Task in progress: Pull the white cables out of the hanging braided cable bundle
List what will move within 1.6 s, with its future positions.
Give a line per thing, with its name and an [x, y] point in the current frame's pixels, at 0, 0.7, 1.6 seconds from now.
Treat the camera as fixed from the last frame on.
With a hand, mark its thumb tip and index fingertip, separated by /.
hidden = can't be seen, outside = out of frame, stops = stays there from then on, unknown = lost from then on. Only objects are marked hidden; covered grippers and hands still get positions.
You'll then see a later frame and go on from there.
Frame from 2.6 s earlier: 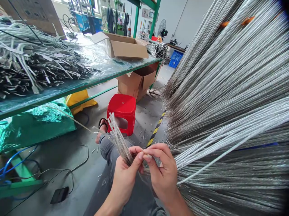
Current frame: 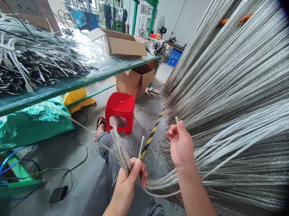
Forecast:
bunch of silver braided cables: [126, 165] [117, 158] [114, 156]
single white cable: hidden [153, 129] [130, 148]
left hand: [141, 162]/[144, 174] [130, 152]/[135, 151] [129, 149]/[133, 148]
right hand: [176, 122]/[171, 130] [151, 139]/[152, 132] [131, 160]/[130, 174]

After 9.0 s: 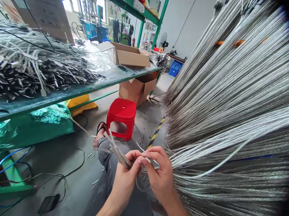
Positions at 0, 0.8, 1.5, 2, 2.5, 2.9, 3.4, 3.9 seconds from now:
bunch of silver braided cables: [125, 161] [125, 160] [128, 160] [134, 162] [135, 161] [136, 162] [134, 164] [134, 165]
single white cable: [145, 157] [147, 154] [147, 153] [150, 148] [149, 148] [151, 147] [153, 156] [151, 153]
left hand: [144, 157]/[143, 159] [144, 157]/[144, 160] [145, 156]/[146, 163] [148, 159]/[147, 174] [148, 158]/[147, 174] [149, 157]/[148, 173] [151, 162]/[152, 171] [152, 162]/[152, 165]
right hand: [144, 158]/[142, 156] [146, 153]/[145, 156] [146, 149]/[147, 156] [148, 148]/[146, 155] [150, 142]/[147, 148] [149, 150]/[146, 154] [152, 150]/[153, 160] [151, 150]/[151, 160]

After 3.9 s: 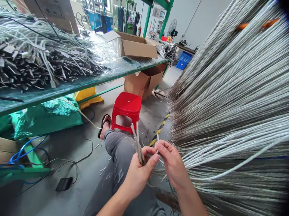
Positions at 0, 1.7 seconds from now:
left hand: [159, 154]/[158, 157] [153, 153]/[149, 166]
right hand: [158, 143]/[158, 153] [154, 140]/[155, 141]

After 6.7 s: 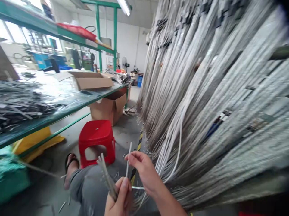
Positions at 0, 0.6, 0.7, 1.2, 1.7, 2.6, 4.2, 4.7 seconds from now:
bunch of silver braided cables: [112, 189] [110, 180] [111, 175] [113, 176] [112, 178] [102, 174] [110, 192] [108, 191]
single white cable: [128, 161] [125, 156] [126, 155] [127, 156] [128, 157] [114, 156] [120, 169] [118, 169]
left hand: [128, 179]/[129, 192] [124, 172]/[126, 185] [125, 168]/[126, 183] [125, 169]/[128, 185] [126, 170]/[128, 186] [112, 165]/[114, 180] [114, 185]/[121, 193] [113, 183]/[121, 191]
right hand: [128, 154]/[125, 159] [123, 151]/[122, 156] [124, 148]/[123, 154] [125, 151]/[124, 156] [127, 151]/[126, 156] unknown

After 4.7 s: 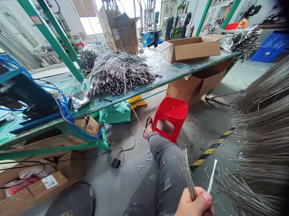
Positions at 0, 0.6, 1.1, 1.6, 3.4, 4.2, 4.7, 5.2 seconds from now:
bunch of silver braided cables: [191, 187] [179, 152] [180, 149] [190, 152] hidden [190, 151] stops
single white cable: [212, 178] [194, 137] [194, 133] [205, 138] hidden hidden hidden hidden
single white cable: hidden hidden hidden hidden hidden [207, 150] [213, 153] [216, 157]
left hand: [207, 192]/[206, 202] [196, 151]/[202, 160] [199, 150]/[197, 155] [212, 155]/[214, 157] unknown

